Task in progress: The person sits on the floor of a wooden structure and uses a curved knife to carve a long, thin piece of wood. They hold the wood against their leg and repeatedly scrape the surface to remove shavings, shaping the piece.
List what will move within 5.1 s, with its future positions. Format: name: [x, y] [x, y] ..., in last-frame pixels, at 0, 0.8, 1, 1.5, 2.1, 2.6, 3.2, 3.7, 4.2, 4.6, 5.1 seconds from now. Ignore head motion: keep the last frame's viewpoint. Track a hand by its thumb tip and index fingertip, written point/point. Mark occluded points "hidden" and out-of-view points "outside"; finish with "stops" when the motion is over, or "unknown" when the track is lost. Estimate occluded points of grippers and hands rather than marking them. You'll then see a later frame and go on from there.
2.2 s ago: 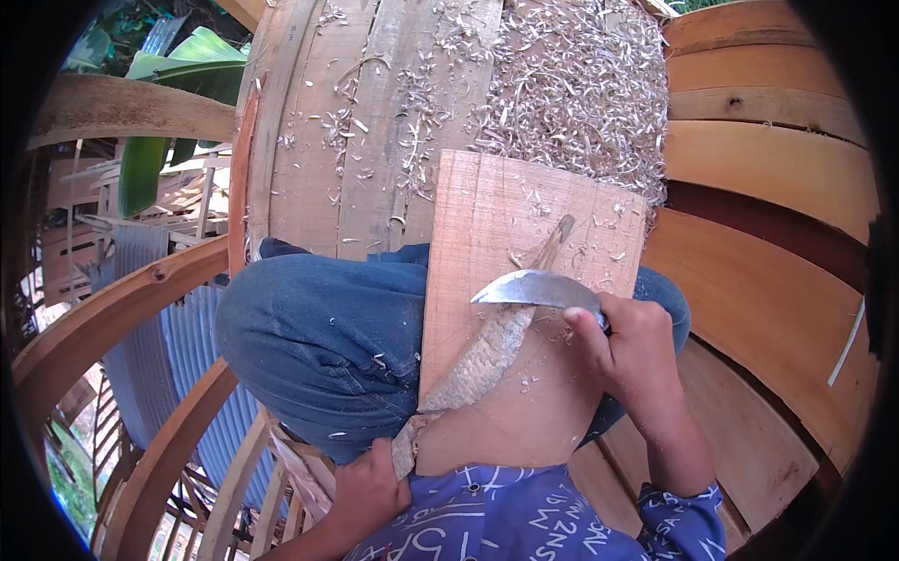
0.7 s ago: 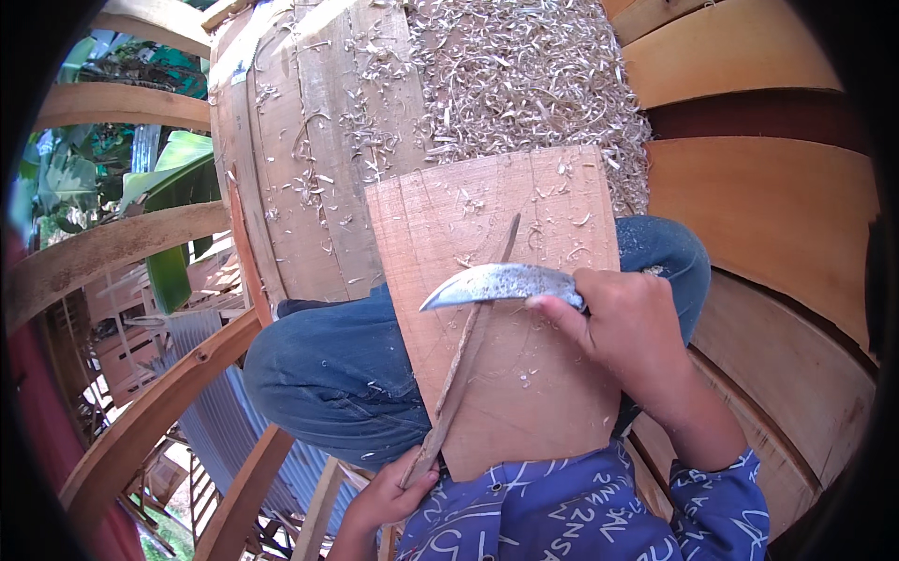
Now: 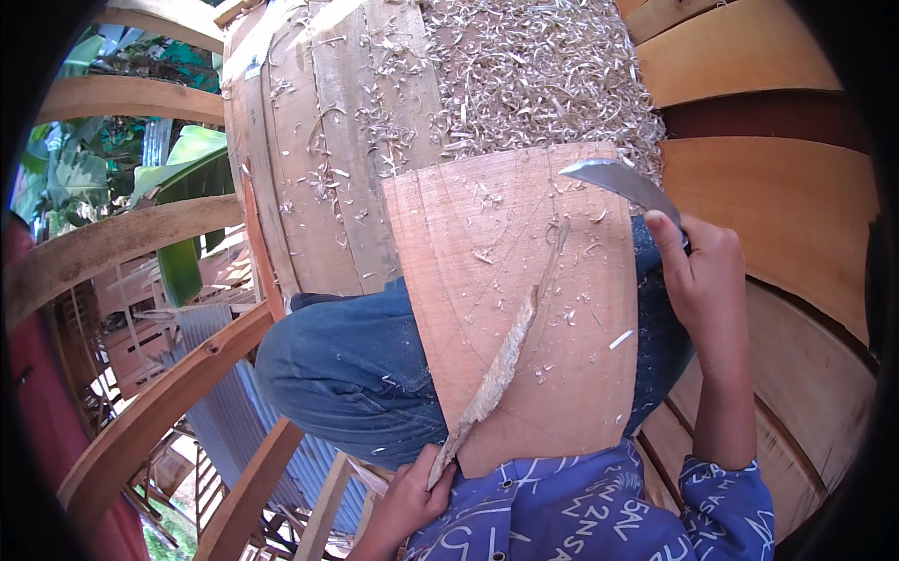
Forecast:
curved carving knife: [638, 189] [575, 245] [594, 249] [645, 195] [621, 263] [611, 296] [606, 300] [633, 250] [667, 236] [648, 255] [595, 317]
long thin piece of wood: [503, 365] [484, 360] [496, 361] [500, 362] [512, 368] [530, 375] [537, 375] [538, 371] [547, 374] [546, 373] [534, 375]
left hand: [454, 469]/[446, 460] [444, 482]/[446, 482] [451, 483]/[452, 481] [454, 484]/[454, 480] [460, 482]/[457, 476] [459, 485]/[451, 469] [454, 488]/[445, 462] [469, 484]/[448, 459] [476, 489]/[447, 462] [467, 489]/[448, 461] [465, 485]/[454, 469]
right hand: [635, 218]/[666, 247] [582, 273]/[627, 296] [606, 277]/[646, 300] [643, 229]/[673, 266] [628, 287]/[665, 311] [622, 317]/[659, 336] [612, 320]/[651, 337] [642, 275]/[675, 298] [672, 258]/[694, 299] [655, 283]/[683, 311] [611, 327]/[643, 341]

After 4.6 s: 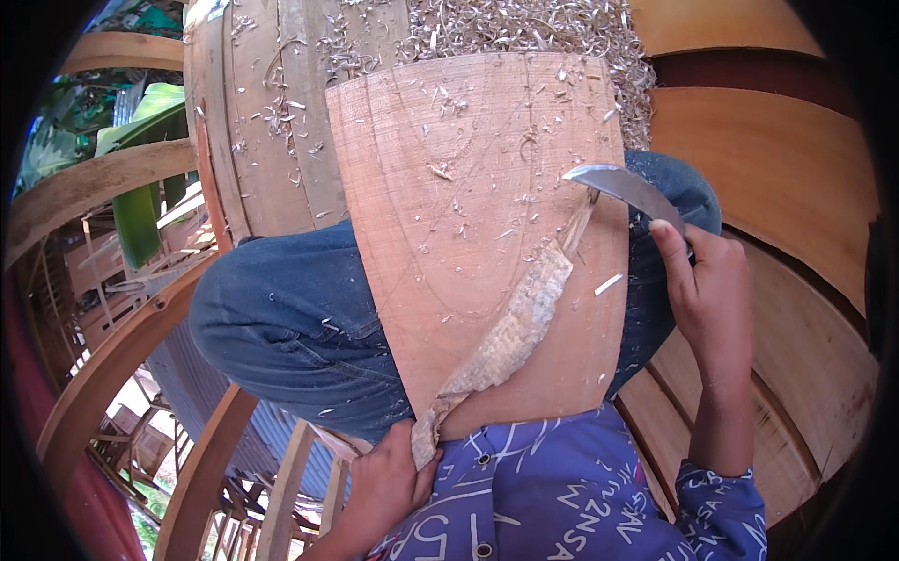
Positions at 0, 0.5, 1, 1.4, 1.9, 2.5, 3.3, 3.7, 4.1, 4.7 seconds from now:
curved carving knife: [641, 194] [580, 258] [619, 197] [614, 190] [623, 185] [656, 174] [606, 184] [574, 213] [566, 250] [595, 237]
long thin piece of wood: [520, 325] [507, 327] [502, 323] [495, 323] [495, 317] [496, 315] [481, 309] [482, 308] [490, 315] [502, 325]
left hand: [433, 456]/[410, 423] [430, 452]/[418, 433] [427, 450]/[418, 439] [424, 447]/[420, 436] [424, 446]/[420, 436] [423, 444]/[424, 436] [411, 437]/[423, 437] [407, 435]/[426, 434] [417, 442]/[419, 443] [433, 452]/[416, 434]
right hand: [650, 223]/[678, 262] [600, 268]/[634, 292] [628, 227]/[662, 259] [618, 219]/[648, 257] [634, 213]/[665, 254] [649, 208]/[679, 255] [616, 209]/[652, 250] [585, 236]/[629, 267] [589, 266]/[630, 292] [600, 262]/[637, 290]

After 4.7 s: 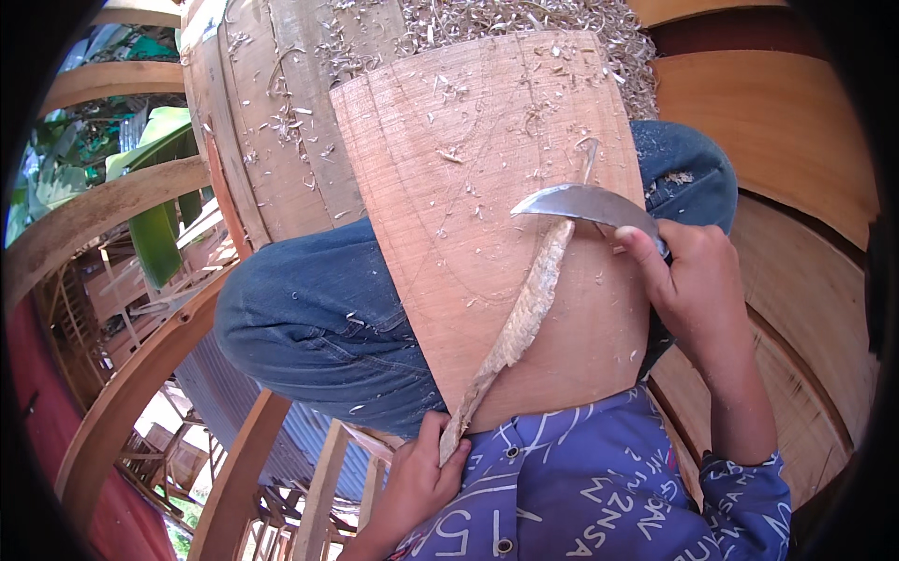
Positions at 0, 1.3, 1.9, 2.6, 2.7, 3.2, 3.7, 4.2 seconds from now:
curved carving knife: [610, 209] [625, 186] [656, 129] [633, 214] [631, 200] [628, 201] [668, 152] [660, 108]
long thin piece of wood: [528, 309] [557, 303] [560, 300] [565, 311] [563, 307] [562, 307] [562, 304] [564, 299]
left hand: [468, 443]/[450, 426] [473, 451]/[443, 428] [478, 450]/[442, 428] [490, 453]/[445, 427] [492, 452]/[445, 428] [485, 454]/[448, 426] [485, 452]/[456, 429] [478, 452]/[458, 431]
right hand: [617, 232]/[658, 259] [631, 208]/[677, 237] [667, 155]/[704, 201] [634, 235]/[683, 261] [637, 223]/[685, 247] [630, 225]/[673, 251] [669, 180]/[704, 222] [659, 143]/[697, 185]

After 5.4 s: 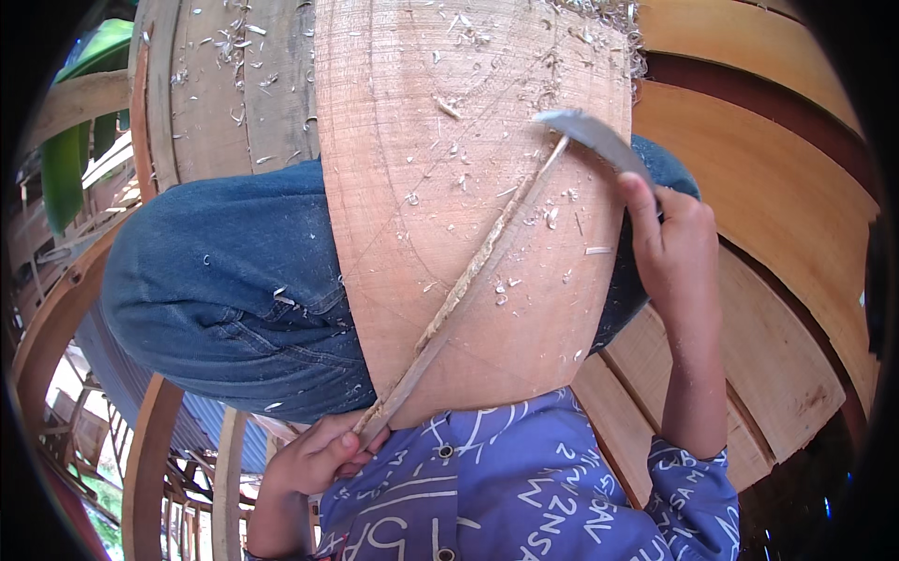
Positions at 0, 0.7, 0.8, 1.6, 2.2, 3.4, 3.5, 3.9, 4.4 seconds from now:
curved carving knife: [610, 146] [693, 146] [683, 147] [677, 160] [732, 270] [775, 237] [768, 230] [757, 252] [609, 284]
long thin piece of wood: [466, 283] [431, 287] [410, 265] [823, 95] outside [751, 75] [763, 130] [754, 110] [762, 109]
left hand: [352, 433]/[381, 448] [343, 410]/[385, 439] [326, 407]/[386, 432] [863, 308]/[734, 238] [789, 46]/[683, 57] [589, 363]/[572, 242] [581, 358]/[569, 261] [614, 329]/[560, 263] [607, 371]/[571, 288]
right hand: [620, 175]/[651, 223] [681, 172]/[675, 214] [671, 169]/[668, 203] [655, 175]/[659, 198] [642, 359]/[632, 293] [715, 279]/[700, 184] [690, 252]/[681, 187] [678, 249]/[665, 227] [625, 253]/[631, 279]

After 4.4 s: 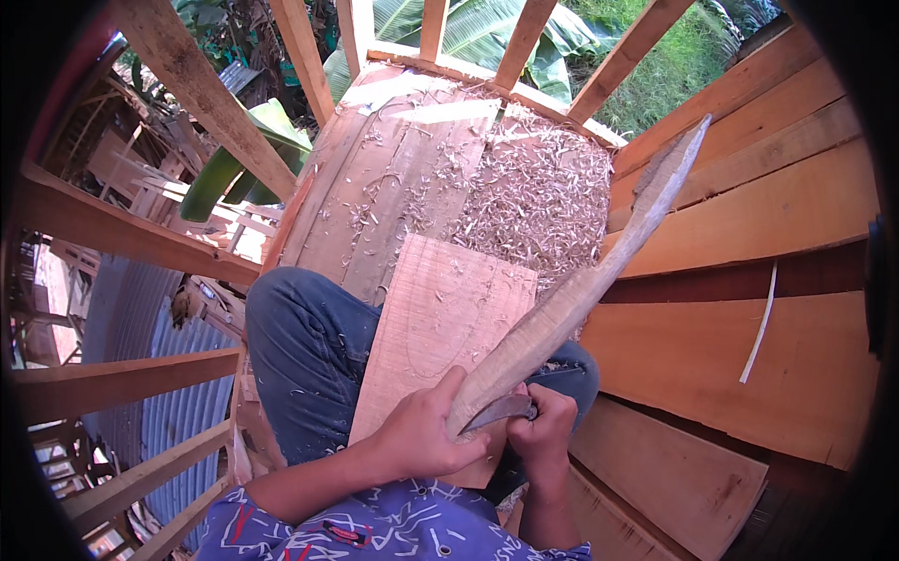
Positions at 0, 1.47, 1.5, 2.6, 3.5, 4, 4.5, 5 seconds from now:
curved carving knife: [508, 407] [464, 403] [465, 403] [464, 396] [480, 359] [441, 403] [598, 317] [448, 395]
long thin piece of wood: [590, 285] [530, 276] [532, 274] [503, 267] [494, 273] [488, 255] [517, 295] [505, 251]
left hand: [486, 437]/[472, 386] [452, 443]/[466, 401] [448, 445]/[464, 404] [430, 464]/[440, 430] [423, 467]/[440, 443] [417, 446]/[436, 408] [434, 469]/[430, 443] [435, 432]/[427, 383]
right hand: [518, 387]/[526, 408] [454, 410]/[491, 415] [448, 414]/[490, 416] [451, 411]/[514, 410] [467, 370]/[513, 379] [432, 417]/[486, 417] [595, 325]/[585, 358] [436, 411]/[494, 412]

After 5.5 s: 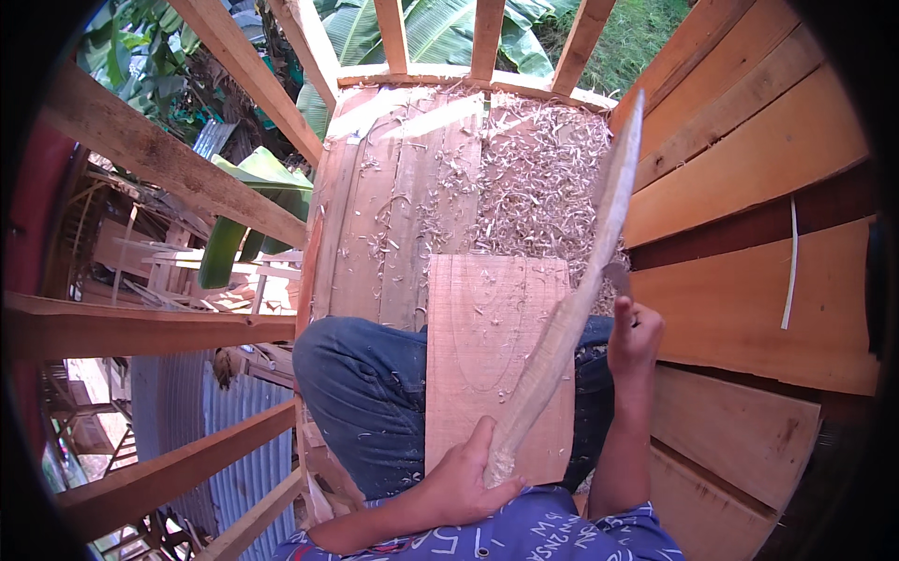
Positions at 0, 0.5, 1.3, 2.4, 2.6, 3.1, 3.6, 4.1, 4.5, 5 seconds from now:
curved carving knife: [622, 286] [524, 394] [546, 374] [670, 294] [578, 379] [635, 333] [588, 349] [553, 399] [579, 380] [561, 384]
long thin piece of wood: [583, 297] [545, 263] [560, 269] [608, 323] [562, 277] [587, 283] [583, 280] [570, 269] [597, 285] [563, 280]
left hand: [523, 470]/[504, 432] [508, 440]/[483, 398] [528, 440]/[494, 394] [534, 473]/[501, 428] [533, 445]/[490, 401] [548, 449]/[498, 403] [544, 438]/[545, 407] [550, 435]/[543, 393] [552, 458]/[543, 417] [535, 450]/[519, 408]
right hand: [613, 295]/[624, 334] [510, 413]/[564, 400] [528, 394]/[585, 382] [656, 307]/[654, 337] [562, 391]/[602, 392] [620, 338]/[609, 341] [533, 382]/[530, 371] [574, 393]/[575, 391] [594, 374]/[598, 385] [578, 366]/[585, 380]

